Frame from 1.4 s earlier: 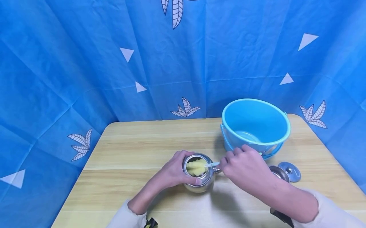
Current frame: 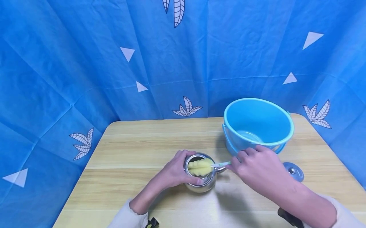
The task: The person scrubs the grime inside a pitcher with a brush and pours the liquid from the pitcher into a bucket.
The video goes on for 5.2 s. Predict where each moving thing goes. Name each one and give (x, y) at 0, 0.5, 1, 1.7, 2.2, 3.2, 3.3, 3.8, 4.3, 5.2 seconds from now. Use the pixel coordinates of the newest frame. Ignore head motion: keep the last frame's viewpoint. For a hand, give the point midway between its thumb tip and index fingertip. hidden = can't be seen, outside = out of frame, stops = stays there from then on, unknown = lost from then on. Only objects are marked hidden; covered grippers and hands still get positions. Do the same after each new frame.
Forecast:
yellow sponge brush with green handle: (229, 163) (231, 165) (233, 164) (237, 161) (240, 160) (245, 158) (245, 158) (244, 160) (243, 161) (241, 165)
right hand: (237, 165) (236, 166) (243, 167) (240, 162) (242, 160) (251, 161) (251, 161) (250, 164) (248, 166) (246, 171)

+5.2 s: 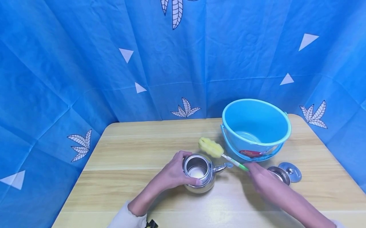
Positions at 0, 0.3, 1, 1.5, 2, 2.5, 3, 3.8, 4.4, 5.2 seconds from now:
right hand: (245, 171) (244, 170) (244, 172) (243, 174) (241, 173) (242, 175) (243, 177) (238, 175) (230, 169) (213, 163)

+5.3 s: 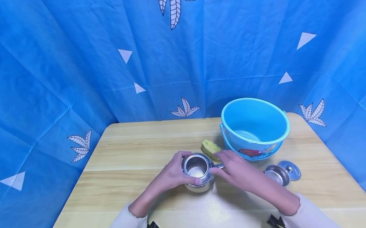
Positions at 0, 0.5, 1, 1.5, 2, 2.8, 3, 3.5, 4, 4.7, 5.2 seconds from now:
stainless steel pitcher: (198, 173) (198, 173) (198, 173) (198, 172) (197, 173) (197, 173) (198, 173) (197, 175) (196, 177) (197, 171) (197, 154)
left hand: (193, 167) (192, 167) (193, 166) (192, 166) (192, 166) (188, 165) (187, 166) (186, 168) (185, 169) (186, 160) (185, 145)
right hand: (210, 162) (204, 164) (203, 164) (203, 162) (204, 164) (204, 163) (204, 162) (203, 165) (202, 167) (205, 160) (206, 146)

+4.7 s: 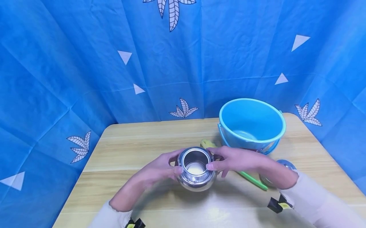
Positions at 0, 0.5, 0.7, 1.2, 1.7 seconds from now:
stainless steel pitcher: (196, 169) (196, 153) (196, 147) (198, 133) hidden
left hand: (185, 159) (184, 144) (184, 137) (184, 123) unknown
right hand: (204, 158) (204, 145) (203, 140) (208, 124) unknown

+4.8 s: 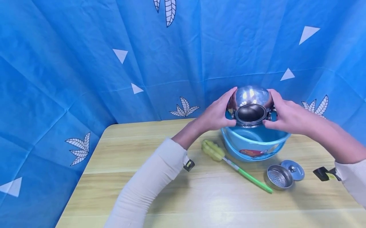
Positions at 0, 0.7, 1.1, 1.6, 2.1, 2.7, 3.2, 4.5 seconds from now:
stainless steel pitcher: (251, 106) (252, 107) (253, 107) (254, 107) (255, 105) (256, 105) (258, 104) (259, 102)

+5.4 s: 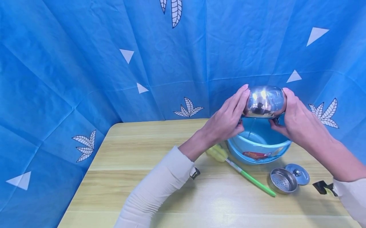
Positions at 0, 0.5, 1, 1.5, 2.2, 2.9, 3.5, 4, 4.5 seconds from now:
stainless steel pitcher: (265, 103) (266, 102) (266, 102) (267, 99) (269, 96) (275, 92) (276, 92) (270, 96) (269, 100)
left hand: (244, 107) (245, 106) (244, 105) (246, 103) (248, 100) (252, 98) (251, 98) (248, 101) (249, 104)
right hand: (276, 106) (277, 106) (276, 106) (275, 103) (282, 103) (287, 99) (290, 96) (282, 102) (282, 107)

